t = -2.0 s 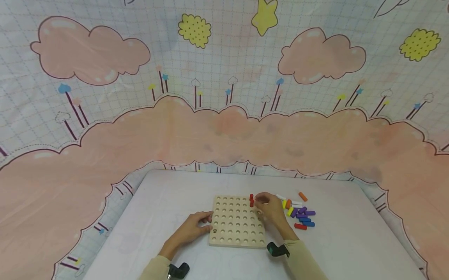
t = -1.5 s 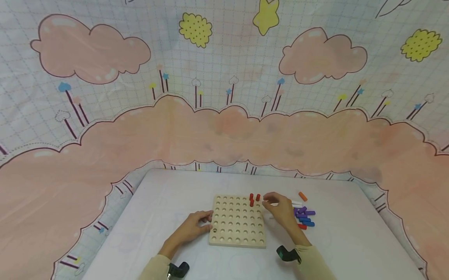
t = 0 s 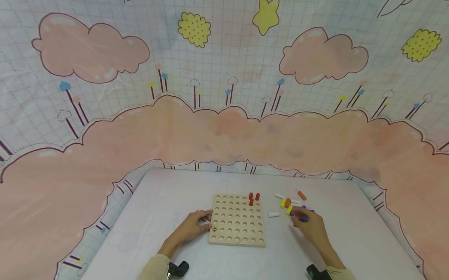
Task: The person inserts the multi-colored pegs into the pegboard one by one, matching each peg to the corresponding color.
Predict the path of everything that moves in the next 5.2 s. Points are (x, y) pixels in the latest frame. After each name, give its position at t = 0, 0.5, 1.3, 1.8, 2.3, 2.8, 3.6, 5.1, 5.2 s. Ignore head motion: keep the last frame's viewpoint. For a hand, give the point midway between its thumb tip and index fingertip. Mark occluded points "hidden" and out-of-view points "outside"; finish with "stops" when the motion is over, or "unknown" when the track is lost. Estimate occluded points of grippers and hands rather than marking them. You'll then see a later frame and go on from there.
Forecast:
red peg: (299, 226) (299, 226) (298, 225) (298, 225) (298, 222) (297, 219) (292, 212) (270, 202) (269, 201)
right hand: (288, 214) (294, 220) (293, 224) (293, 224) (292, 221) (292, 220) (286, 211) (263, 202) (262, 202)

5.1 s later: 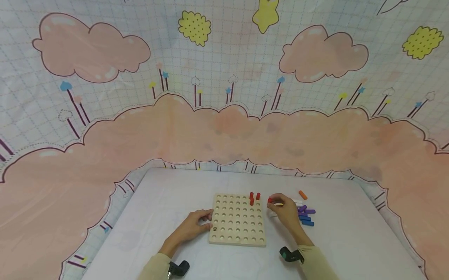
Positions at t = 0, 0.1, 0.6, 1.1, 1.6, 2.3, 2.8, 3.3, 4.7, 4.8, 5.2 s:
red peg: (271, 201) (269, 200) (264, 199) (261, 199) (260, 198) (259, 199) stops
right hand: (264, 201) (263, 201) (257, 199) (256, 199) (255, 199) (254, 199) (253, 201) (255, 200) (289, 199) (293, 200) (304, 206)

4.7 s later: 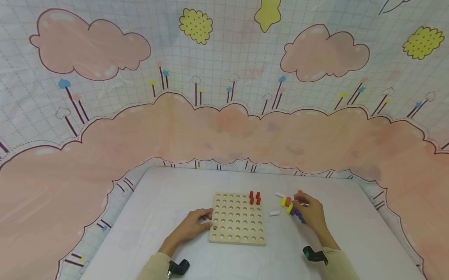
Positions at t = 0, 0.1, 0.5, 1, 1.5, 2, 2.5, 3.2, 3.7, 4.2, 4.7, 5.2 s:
blue peg: (307, 222) (307, 222) (307, 222) (307, 222) (307, 222) (307, 222) (307, 221) (312, 216) (311, 215) (306, 208) (300, 206) (291, 201)
right hand: (289, 198) (293, 199) (303, 205) (306, 217) (306, 220) (306, 223) (305, 222) (309, 214) (307, 214) (301, 208) (293, 206) (284, 202)

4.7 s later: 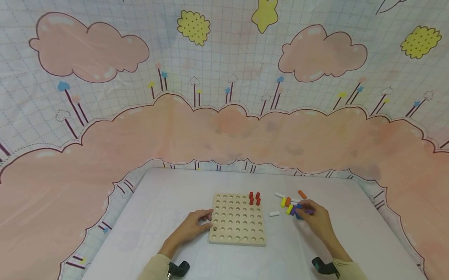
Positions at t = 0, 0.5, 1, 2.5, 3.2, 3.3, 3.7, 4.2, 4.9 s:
blue peg: (300, 206) (290, 201) (282, 200) (260, 202) (255, 204) stops
right hand: (293, 206) (283, 202) (275, 200) (253, 202) (249, 204) stops

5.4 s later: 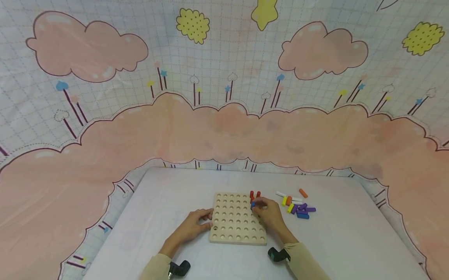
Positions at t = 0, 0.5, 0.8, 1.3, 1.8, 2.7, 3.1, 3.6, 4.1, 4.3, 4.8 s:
right hand: (248, 205) (252, 202) (258, 199) (270, 199) (284, 201) (296, 212) (297, 215) (301, 217) (300, 219) (300, 216) (297, 210)

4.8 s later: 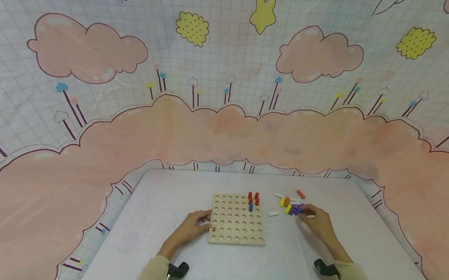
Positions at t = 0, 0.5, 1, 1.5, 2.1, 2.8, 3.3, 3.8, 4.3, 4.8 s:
blue peg: (300, 211) (293, 207) (284, 204) (276, 204) (269, 204) (263, 204) (261, 205) (259, 205) stops
right hand: (295, 211) (288, 208) (278, 206) (270, 206) (263, 206) (257, 206) stops

